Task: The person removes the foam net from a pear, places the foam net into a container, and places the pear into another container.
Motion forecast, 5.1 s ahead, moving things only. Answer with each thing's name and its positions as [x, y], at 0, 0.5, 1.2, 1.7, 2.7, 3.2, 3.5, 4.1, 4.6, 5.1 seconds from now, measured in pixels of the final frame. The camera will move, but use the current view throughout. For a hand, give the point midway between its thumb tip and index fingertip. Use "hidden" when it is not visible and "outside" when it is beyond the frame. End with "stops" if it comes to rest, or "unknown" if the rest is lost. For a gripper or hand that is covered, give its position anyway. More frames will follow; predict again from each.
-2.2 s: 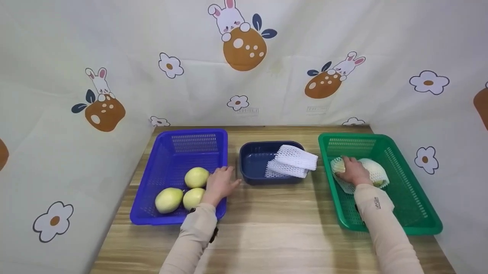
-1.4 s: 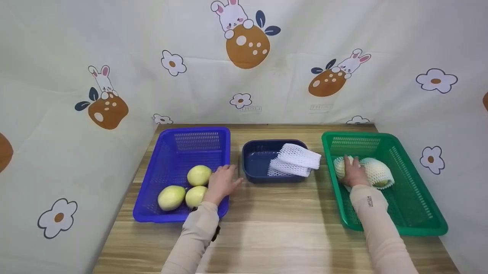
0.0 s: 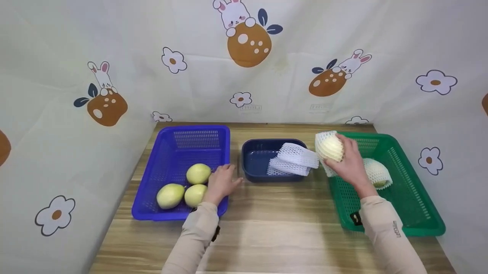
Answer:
yellow pear: [331, 148] [284, 188] [275, 201] stops
white foam net: [329, 150] [281, 187] [272, 200] [272, 202] [276, 202] [277, 202] [276, 202] [277, 203] [279, 203] [283, 205]
left hand: [235, 176] [236, 176] [236, 177] [243, 182] [270, 201] [268, 200] [264, 197] [265, 199] [269, 202] [271, 202]
right hand: [327, 149] [282, 192] [273, 206] [274, 206] [277, 206] [278, 207] [281, 207] [275, 207] [279, 207] [280, 204]

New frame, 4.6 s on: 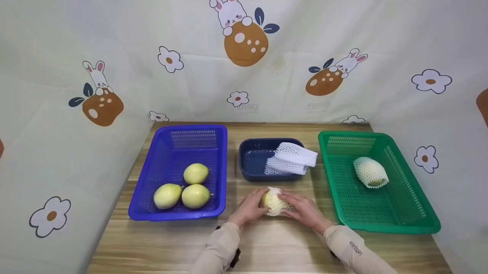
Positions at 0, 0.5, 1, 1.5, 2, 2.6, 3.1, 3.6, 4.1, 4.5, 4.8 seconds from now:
yellow pear: [273, 202] [275, 201] [275, 201] [273, 200] [272, 200] [267, 200] [261, 192] [243, 172] [219, 157] [203, 156] [199, 157]
white foam net: [277, 202] [280, 204] [281, 203] [279, 202] [282, 204] [284, 202] [284, 193] [290, 169] [290, 154] [290, 141] [288, 136]
left hand: [266, 201] [268, 202] [269, 201] [269, 201] [269, 201] [265, 201] [258, 194] [240, 174] [216, 159] [201, 158] [196, 160]
right hand: [277, 206] [278, 203] [280, 204] [275, 204] [278, 202] [283, 200] [288, 194] [296, 171] [297, 154] [297, 143] [294, 138]

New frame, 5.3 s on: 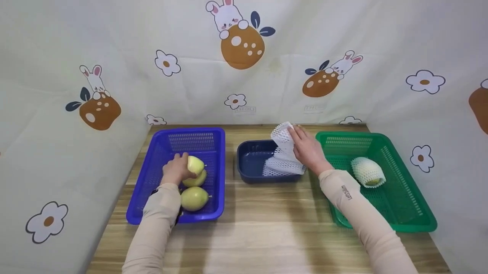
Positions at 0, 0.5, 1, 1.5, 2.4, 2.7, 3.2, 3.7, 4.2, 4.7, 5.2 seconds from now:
yellow pear: [192, 166] [197, 166] [205, 170] [204, 177] stops
white foam net: [284, 137] [276, 150] [274, 158] [273, 162] stops
left hand: [189, 168] [194, 166] [202, 172] [201, 177] [209, 168] [220, 157] [224, 169] [224, 178] stops
right hand: [289, 137] [273, 152] [270, 163] [270, 171] [283, 156] [308, 141] [346, 141] [355, 152] [357, 160] [362, 173] [363, 175]

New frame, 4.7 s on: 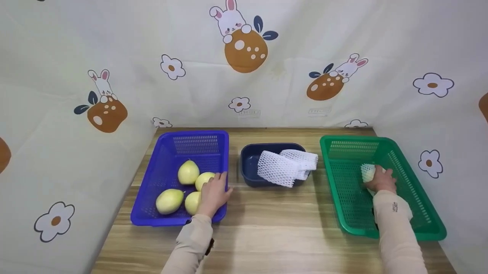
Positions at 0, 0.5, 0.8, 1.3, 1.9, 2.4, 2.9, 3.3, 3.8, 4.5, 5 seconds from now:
yellow pear: [371, 175] [372, 177] [372, 172] [362, 142] [294, 164] [271, 199] [269, 205] [269, 208] [269, 208] [273, 208] [274, 209]
white foam net: [370, 174] [370, 177] [371, 174] [359, 143] [292, 162] [268, 198] [265, 204] [265, 206] [266, 207] [272, 208] [273, 208]
left hand: [226, 182] [226, 182] [226, 182] [226, 182] [226, 182] [226, 182] [226, 181] [227, 182] [236, 181] [266, 204] [270, 206]
right hand: [367, 177] [368, 180] [367, 172] [358, 141] [293, 167] [270, 204] [268, 210] [268, 213] [270, 210] [273, 212] [276, 213]

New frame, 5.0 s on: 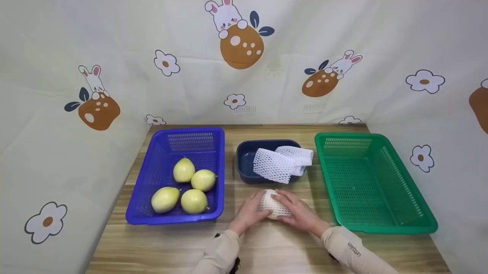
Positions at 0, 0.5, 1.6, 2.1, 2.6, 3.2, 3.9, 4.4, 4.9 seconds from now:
yellow pear: [272, 205] [271, 204] [271, 204] [270, 203] [271, 203] [270, 203] [264, 202] [259, 201] [254, 187]
white foam net: [271, 204] [270, 203] [274, 205] [276, 205] [276, 205] [276, 207] [277, 207] [281, 200] [285, 181]
left hand: [266, 202] [264, 200] [263, 204] [266, 204] [266, 204] [264, 205] [260, 206] [257, 201] [252, 189]
right hand: [273, 210] [276, 211] [276, 209] [272, 210] [276, 208] [274, 212] [277, 206] [282, 200] [290, 182]

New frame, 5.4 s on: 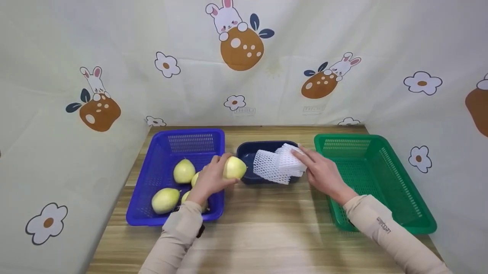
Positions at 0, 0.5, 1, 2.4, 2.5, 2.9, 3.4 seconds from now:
yellow pear: [234, 168] [207, 154] [193, 160] [181, 178] [181, 179] [181, 183] [182, 185]
white foam net: [291, 160] [289, 143] [287, 131] [271, 154] [271, 157] stops
left hand: [232, 170] [206, 155] [191, 160] [179, 176] [178, 177] [178, 185] [180, 186]
right hand: [297, 160] [296, 144] [294, 134] [271, 158] [269, 160] [266, 165] [267, 165]

